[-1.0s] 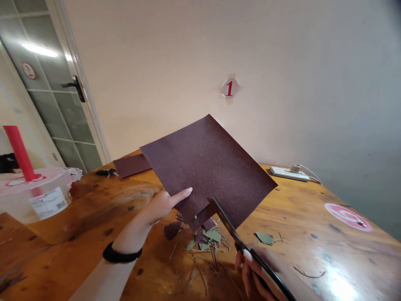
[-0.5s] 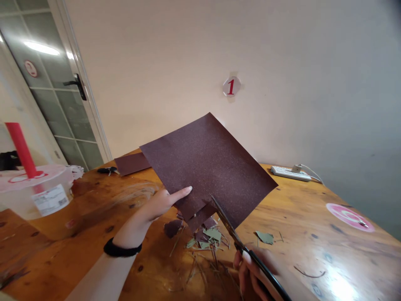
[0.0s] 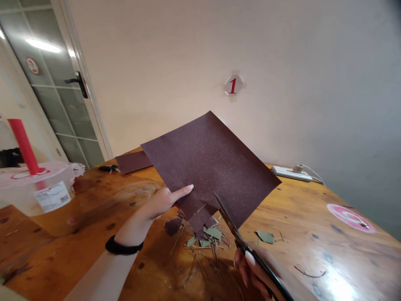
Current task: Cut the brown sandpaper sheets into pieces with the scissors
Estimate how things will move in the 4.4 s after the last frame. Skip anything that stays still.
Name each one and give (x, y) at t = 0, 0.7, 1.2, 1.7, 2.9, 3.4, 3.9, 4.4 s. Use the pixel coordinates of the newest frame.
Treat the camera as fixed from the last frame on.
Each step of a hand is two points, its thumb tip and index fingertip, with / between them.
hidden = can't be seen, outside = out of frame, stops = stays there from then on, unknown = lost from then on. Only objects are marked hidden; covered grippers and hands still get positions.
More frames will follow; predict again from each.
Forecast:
right hand: (244, 253)/(237, 270) (242, 252)/(248, 276) (237, 252)/(253, 277) (240, 252)/(250, 275) (245, 259)/(240, 273) (243, 260)/(239, 271) (243, 257)/(238, 267) (245, 266)/(245, 278)

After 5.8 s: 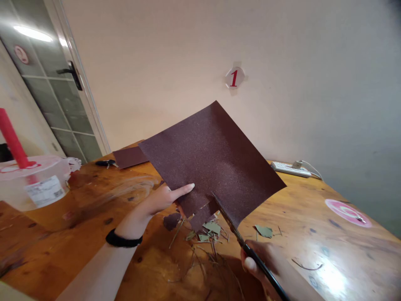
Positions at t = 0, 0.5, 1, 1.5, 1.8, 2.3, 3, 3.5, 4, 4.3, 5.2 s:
large brown sandpaper sheet: (212, 160) (212, 160) (212, 160) (212, 165) (217, 168) (216, 168) (214, 168) (201, 154) (190, 144) (191, 146) (231, 169)
black-handled scissors: (242, 241) (242, 240) (242, 240) (242, 240) (242, 242) (242, 242) (242, 240) (247, 231) (279, 227) (296, 223) (331, 227)
left hand: (192, 184)/(195, 172) (192, 184)/(195, 170) (193, 184)/(195, 177) (194, 186)/(195, 180) (197, 188)/(198, 182) (197, 189)/(196, 184) (198, 187)/(198, 180) (192, 176)/(193, 175) (194, 175)/(192, 179) (197, 178)/(196, 197) (199, 192)/(205, 221)
right hand: (239, 256)/(250, 270) (240, 257)/(251, 269) (239, 256)/(251, 267) (239, 254)/(246, 267) (239, 254)/(248, 268) (238, 257)/(250, 270) (242, 266)/(243, 272) (250, 255)/(241, 258) (254, 223)/(256, 229) (264, 214)/(265, 225) (281, 206)/(298, 217)

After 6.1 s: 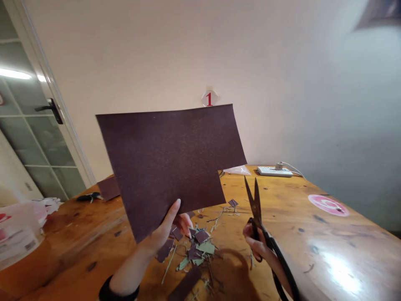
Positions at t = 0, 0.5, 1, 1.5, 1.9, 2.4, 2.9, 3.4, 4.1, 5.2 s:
large brown sandpaper sheet: (174, 163) (162, 153) (161, 158) (170, 161) (170, 163) (172, 163) (174, 164) (173, 164) (174, 165) (173, 162)
black-handled scissors: (273, 227) (244, 235) (244, 240) (245, 241) (245, 241) (245, 242) (244, 242) stops
left hand: (182, 198)/(191, 230) (181, 199)/(191, 229) (188, 207)/(204, 238) (194, 208)/(210, 241) (193, 209)/(209, 243) (193, 209)/(209, 242) (193, 210)/(208, 243) (193, 209)/(208, 244) (195, 212)/(213, 247) (190, 210)/(203, 242)

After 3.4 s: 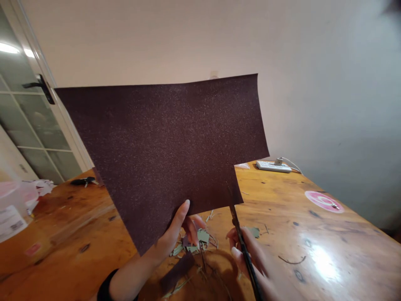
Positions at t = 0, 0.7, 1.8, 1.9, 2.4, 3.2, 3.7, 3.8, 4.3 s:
large brown sandpaper sheet: (170, 150) (170, 152) (169, 148) (170, 149) (171, 149) (168, 148) (179, 152) (180, 152) (182, 155)
left hand: (189, 198)/(203, 233) (191, 201)/(208, 236) (186, 198)/(198, 231) (186, 199)/(198, 231) (188, 199)/(200, 232) (190, 200)/(202, 234) (192, 201)/(203, 238) (191, 201)/(203, 238) (195, 203)/(209, 240)
right hand: (230, 249)/(225, 241) (229, 247)/(227, 242) (228, 248)/(226, 233) (228, 250)/(225, 234) (228, 250)/(225, 234) (231, 245)/(229, 240) (232, 245)/(230, 243) (233, 244)/(230, 242) (237, 243)/(233, 245)

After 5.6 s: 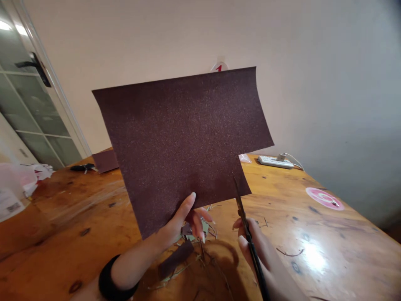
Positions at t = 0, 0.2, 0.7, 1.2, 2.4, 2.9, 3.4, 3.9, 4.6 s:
large brown sandpaper sheet: (185, 142) (183, 136) (185, 140) (182, 137) (184, 143) (186, 148) (185, 150) stops

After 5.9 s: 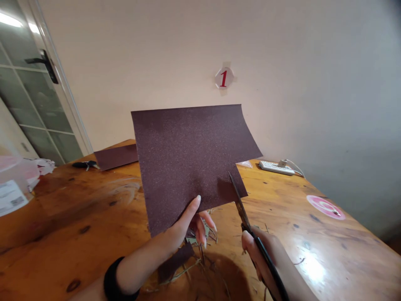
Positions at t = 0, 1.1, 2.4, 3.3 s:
large brown sandpaper sheet: (192, 161) (192, 162) (195, 163) (199, 168)
left hand: (202, 195)/(211, 231) (201, 196)/(212, 232) (203, 199)/(212, 235) (207, 204)/(219, 242)

